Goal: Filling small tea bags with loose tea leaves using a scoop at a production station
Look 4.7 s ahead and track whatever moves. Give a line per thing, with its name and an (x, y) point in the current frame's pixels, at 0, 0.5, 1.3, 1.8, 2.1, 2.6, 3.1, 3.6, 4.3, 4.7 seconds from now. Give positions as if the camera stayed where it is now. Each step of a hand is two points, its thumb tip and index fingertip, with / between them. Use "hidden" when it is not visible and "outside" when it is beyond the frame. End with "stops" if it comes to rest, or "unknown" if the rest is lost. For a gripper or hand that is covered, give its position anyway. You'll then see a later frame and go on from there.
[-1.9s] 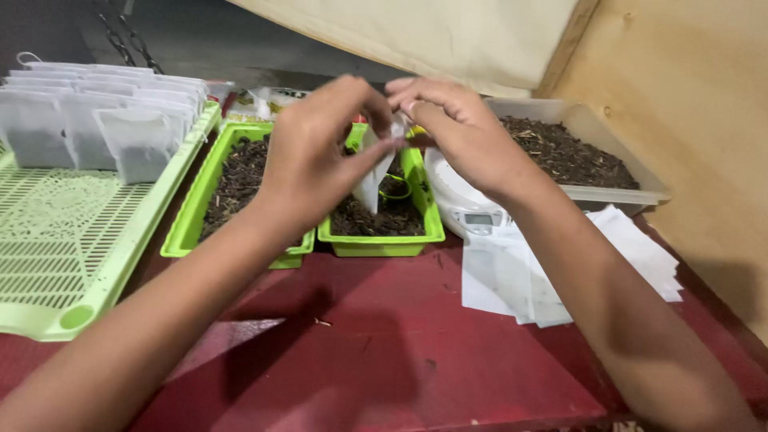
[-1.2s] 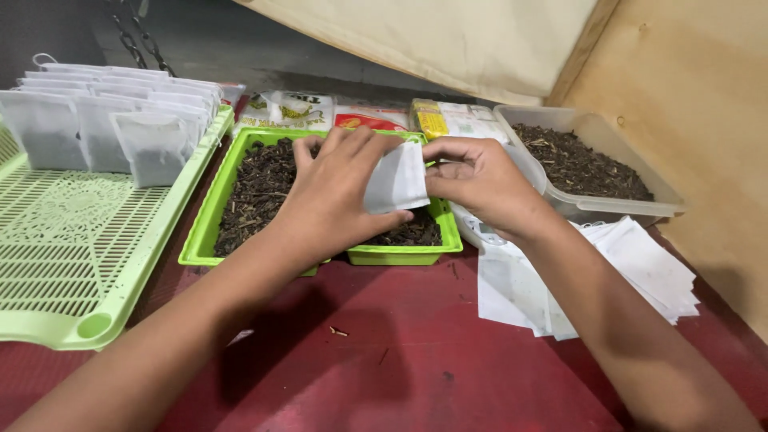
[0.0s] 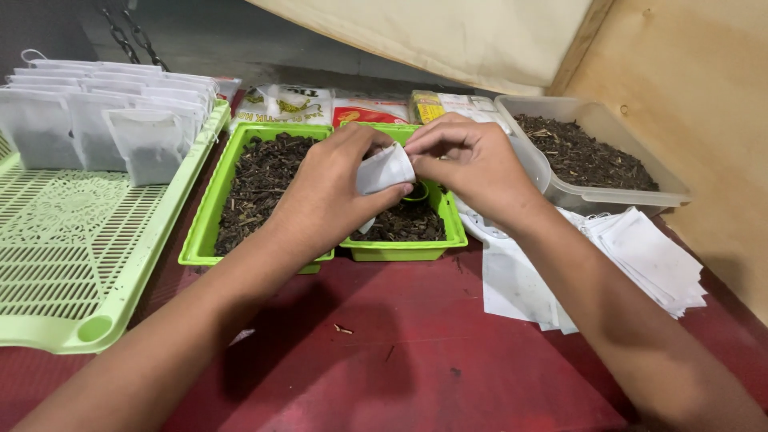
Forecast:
white drawstring tea bag: (383, 176) (351, 159) (352, 160) (341, 163) (341, 162) (341, 163) (340, 164) (342, 164) (365, 171) (366, 176)
green plastic scoop: (416, 188) (404, 180) (395, 130) (386, 165) (391, 178) (393, 190) (395, 191) (397, 180) (431, 133) (426, 131)
left hand: (408, 190)/(392, 151) (377, 148)/(359, 117) (383, 168)/(357, 129) (370, 149)/(343, 135) (364, 147)/(335, 125) (367, 150)/(338, 127) (367, 149)/(340, 128) (372, 146)/(350, 132) (393, 179)/(365, 145) (397, 188)/(370, 152)
right hand: (409, 164)/(403, 152) (353, 151)/(366, 117) (410, 120)/(399, 119) (401, 164)/(398, 155) (403, 180)/(395, 173) (406, 182)/(392, 187) (409, 186)/(402, 187) (407, 157)/(391, 164) (455, 115)/(439, 121) (451, 115)/(434, 119)

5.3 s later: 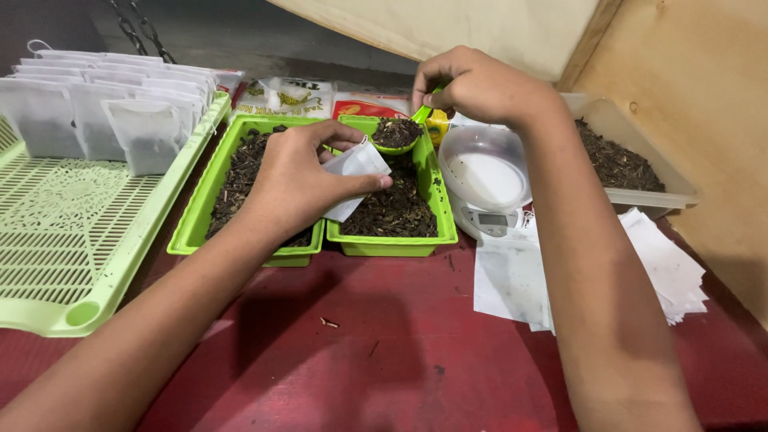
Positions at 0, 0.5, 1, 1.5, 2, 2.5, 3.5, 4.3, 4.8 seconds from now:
white drawstring tea bag: (356, 175) (355, 174) (358, 172) (355, 165) (357, 157) (357, 155) (353, 155) (340, 149) (343, 152)
green plastic scoop: (413, 122) (405, 129) (396, 114) (390, 103) (377, 93) (367, 103) (370, 77) (403, 168) (402, 174)
left hand: (389, 183)/(363, 148) (387, 177)/(364, 142) (376, 164)/(355, 120) (368, 152)/(362, 142) (368, 147)/(372, 133) (368, 146)/(374, 132) (362, 131)/(369, 134) (366, 139)/(354, 129) (367, 141)/(364, 129)
right hand: (437, 104)/(416, 115) (428, 110)/(412, 120) (410, 95)/(397, 102) (407, 83)/(390, 90) (390, 76)/(374, 77) (392, 95)/(385, 83) (406, 68)/(406, 54) (423, 145)/(422, 146) (418, 76)/(420, 83)

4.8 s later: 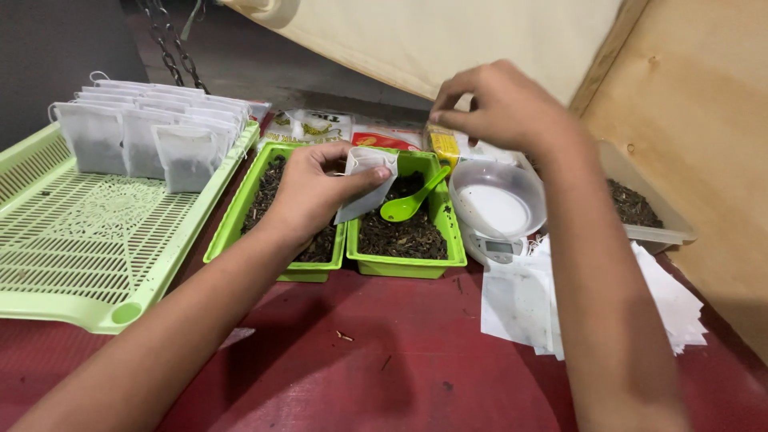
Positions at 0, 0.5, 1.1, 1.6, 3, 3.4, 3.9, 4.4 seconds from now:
white drawstring tea bag: (366, 181) (385, 192) (411, 195) (423, 204) (432, 184) (434, 196) (435, 200) (431, 216)
left hand: (388, 173)/(385, 162) (396, 173)/(404, 171) (399, 173)/(400, 195) (421, 221)/(420, 190) (418, 217)/(419, 201) (416, 230)/(421, 206) (427, 240)/(430, 218) (419, 245)/(421, 233)
right hand: (435, 119)/(437, 124) (428, 221)/(427, 158) (442, 235)/(435, 189) (446, 227)/(453, 195) (446, 227)/(443, 209) (438, 230)/(441, 219) (443, 232)/(439, 227) (435, 230)/(446, 233)

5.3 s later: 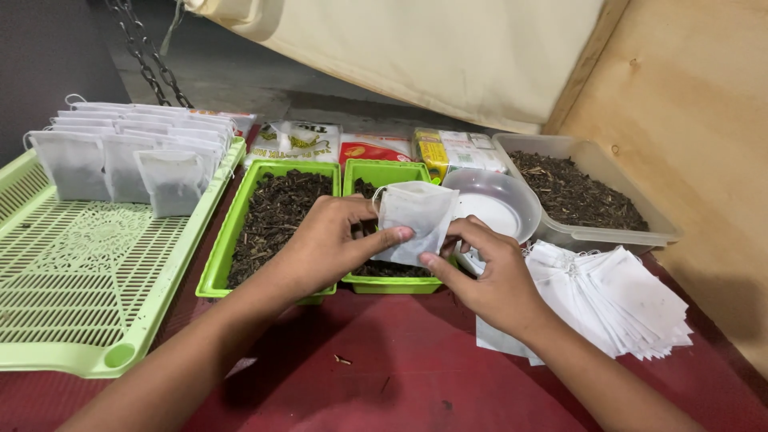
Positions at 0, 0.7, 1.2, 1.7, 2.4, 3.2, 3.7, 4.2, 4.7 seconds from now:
white drawstring tea bag: (414, 223) (434, 211) (513, 171) (503, 193) (494, 209) stops
left hand: (407, 232)/(406, 223) (422, 233)/(420, 218) (512, 173)/(504, 166) (496, 188)/(498, 180) (476, 181)/(465, 154) (476, 178)/(465, 161) (475, 170)/(467, 159) (461, 159)/(457, 164) (459, 160)/(456, 164)
right hand: (424, 258)/(433, 249) (443, 236)/(445, 232) (523, 193)/(531, 194) (514, 213)/(520, 205) (548, 178)/(544, 194) (559, 185)/(546, 203) (552, 185)/(542, 207) (544, 196)/(542, 204) (539, 203)/(539, 207)

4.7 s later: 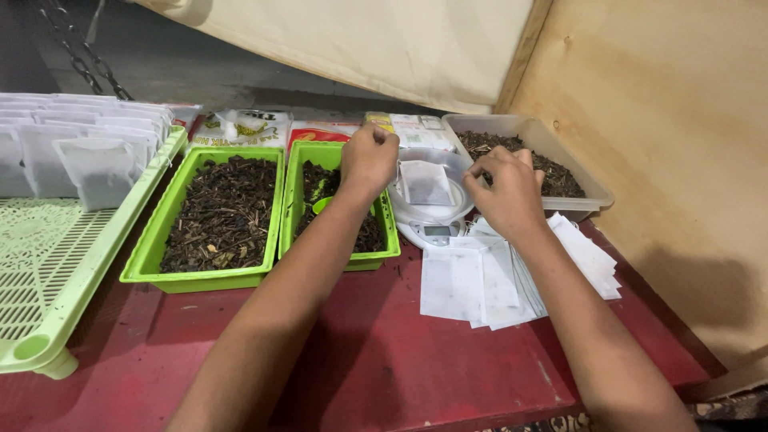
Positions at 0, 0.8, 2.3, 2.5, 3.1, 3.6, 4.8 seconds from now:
white drawstring tea bag: (426, 184) (426, 184) (426, 184) (426, 184) (435, 183) (436, 139) (303, 157)
left hand: (393, 138)/(394, 143) (402, 153)/(404, 150) (400, 160)/(406, 154) (412, 159)/(411, 160) (434, 142)/(412, 167) (417, 155)/(400, 111) (278, 150)/(270, 153)
right hand: (470, 176)/(471, 179) (460, 185)/(468, 185) (469, 173)/(469, 178) (468, 150)/(455, 178) (458, 160)/(456, 198) (496, 135)/(456, 142) (316, 145)/(325, 142)

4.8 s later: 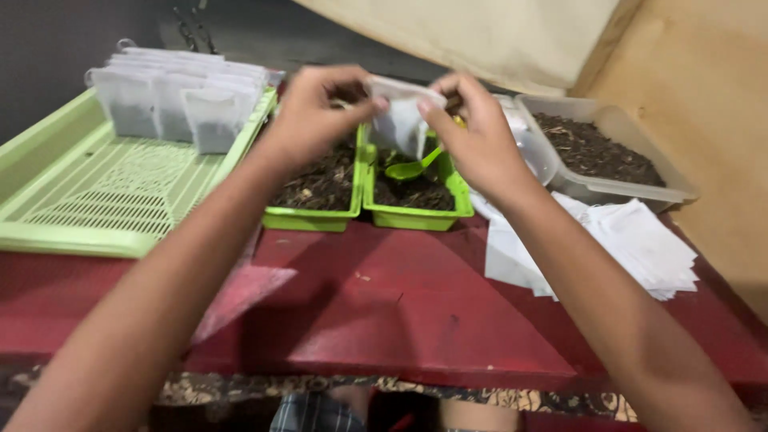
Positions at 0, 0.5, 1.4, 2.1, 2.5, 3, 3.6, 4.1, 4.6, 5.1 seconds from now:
white drawstring tea bag: (401, 116) (164, 79) (145, 112) (143, 112) (173, 110) (173, 110) hidden hidden hidden hidden
white drawstring tea bag: hidden hidden hidden hidden hidden hidden (642, 239) (652, 234) (651, 214) (524, 169)
left hand: (388, 105)/(380, 107) (135, 63)/(129, 60) (123, 119)/(111, 116) (153, 137)/(150, 142) (166, 124)/(169, 128) (410, 101)/(409, 98) (608, 228)/(614, 214) (624, 219)/(622, 217) (634, 181)/(642, 176) (525, 127)/(533, 106)
right hand: (422, 103)/(430, 102) (178, 59)/(180, 58) (159, 85)/(156, 89) (187, 77)/(162, 73) (224, 82)/(225, 78) (591, 163)/(596, 163) (670, 229)/(669, 218) (672, 234)/(685, 215) (733, 227)/outside (652, 209)/(658, 178)

